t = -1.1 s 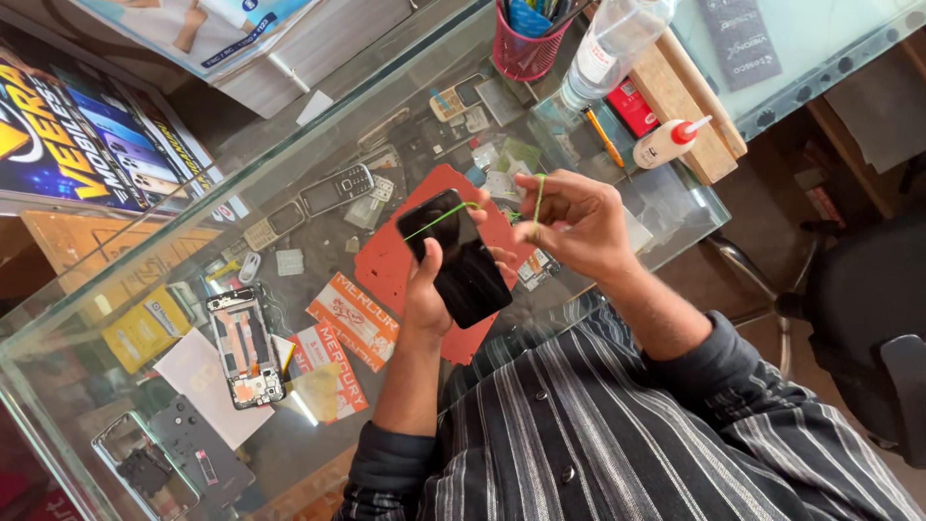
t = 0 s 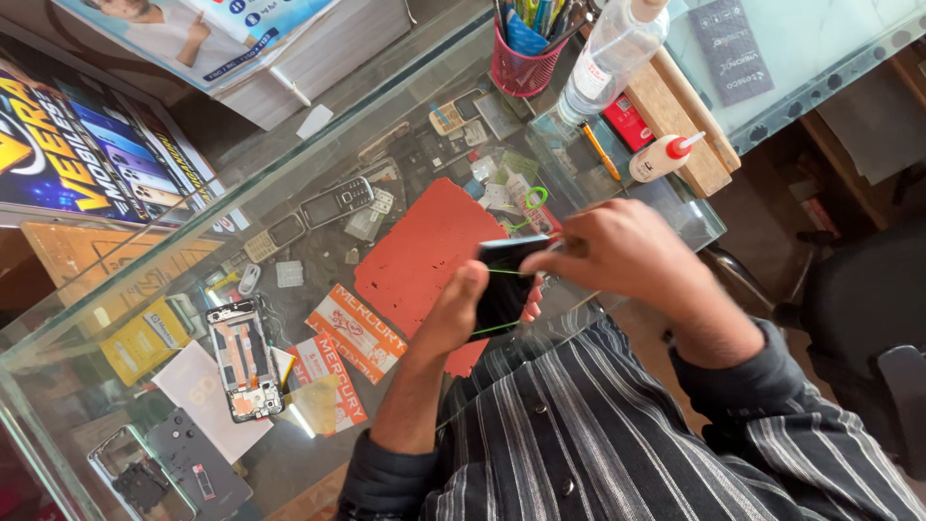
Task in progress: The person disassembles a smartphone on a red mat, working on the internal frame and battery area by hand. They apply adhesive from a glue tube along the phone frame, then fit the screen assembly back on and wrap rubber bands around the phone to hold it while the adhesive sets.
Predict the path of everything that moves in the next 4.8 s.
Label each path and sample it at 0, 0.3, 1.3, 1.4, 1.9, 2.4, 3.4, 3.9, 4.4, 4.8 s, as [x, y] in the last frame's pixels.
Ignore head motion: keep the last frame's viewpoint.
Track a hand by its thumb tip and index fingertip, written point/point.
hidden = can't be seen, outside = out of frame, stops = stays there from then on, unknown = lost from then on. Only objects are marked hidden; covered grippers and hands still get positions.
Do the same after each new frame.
black smartphone: [502, 287] [477, 288] [503, 306] [489, 299] [483, 291] [458, 281] [469, 307] [497, 290] [434, 253] [469, 263]
green rubber band: [505, 271] [533, 228] [520, 275] [489, 267] [479, 257] [439, 248] [437, 318] [426, 261] [416, 204] [459, 220]
green rubber band: hidden [538, 237] hidden hidden hidden [509, 247] [524, 287] [514, 267] [503, 245] [556, 232]
green rubber band: [495, 329] [505, 340] [485, 353] [487, 351] [493, 340] [488, 327] hidden hidden [460, 308] [488, 317]
left hand: [463, 265]/[527, 276] [399, 264]/[514, 267] [469, 262]/[535, 290] [434, 259]/[524, 270] [423, 256]/[510, 245] [392, 261]/[491, 256] [485, 329]/[492, 272] [529, 292]/[515, 295] [383, 249]/[477, 243] [437, 271]/[505, 250]
right hand: [553, 272]/[589, 257] [668, 204]/[630, 196] [543, 250]/[531, 246] [561, 216]/[545, 211] [524, 263]/[517, 257] [524, 240]/[530, 246] [508, 316]/[503, 284] [522, 302]/[517, 274] [649, 228]/[641, 239] [552, 261]/[552, 154]

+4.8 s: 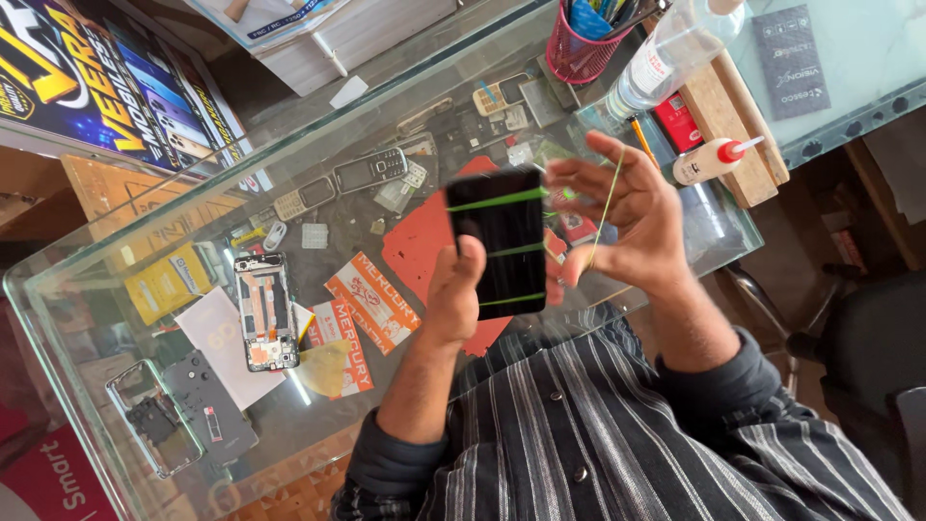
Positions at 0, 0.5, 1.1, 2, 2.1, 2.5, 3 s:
black smartphone: [499, 243] [530, 288] [512, 243] [508, 227] [510, 219] [487, 221] [481, 224]
green rubber band: [495, 200] [569, 251] [532, 196] [507, 185] [509, 176] [483, 177] [474, 180]
green rubber band: [596, 220] [536, 284] [515, 239] [513, 225] [518, 217] [494, 217] [486, 220]
green rubber band: [574, 186] [574, 186] [574, 186] [552, 203] [550, 200] [578, 177] hidden
green rubber band: [511, 300] [493, 328] [487, 302] [511, 275] [517, 269] [499, 268] [492, 270]
left hand: [468, 246]/[535, 236] [510, 277]/[545, 301] [473, 216]/[531, 240] [488, 229]/[540, 216] [499, 221]/[541, 212] [485, 216]/[520, 209] [481, 218]/[510, 209]
right hand: [587, 250]/[600, 143] [552, 290]/[543, 253] [548, 270]/[556, 256] [566, 199]/[568, 199] [566, 198]/[567, 199] [584, 185]/[590, 182] [560, 224]/[545, 208]

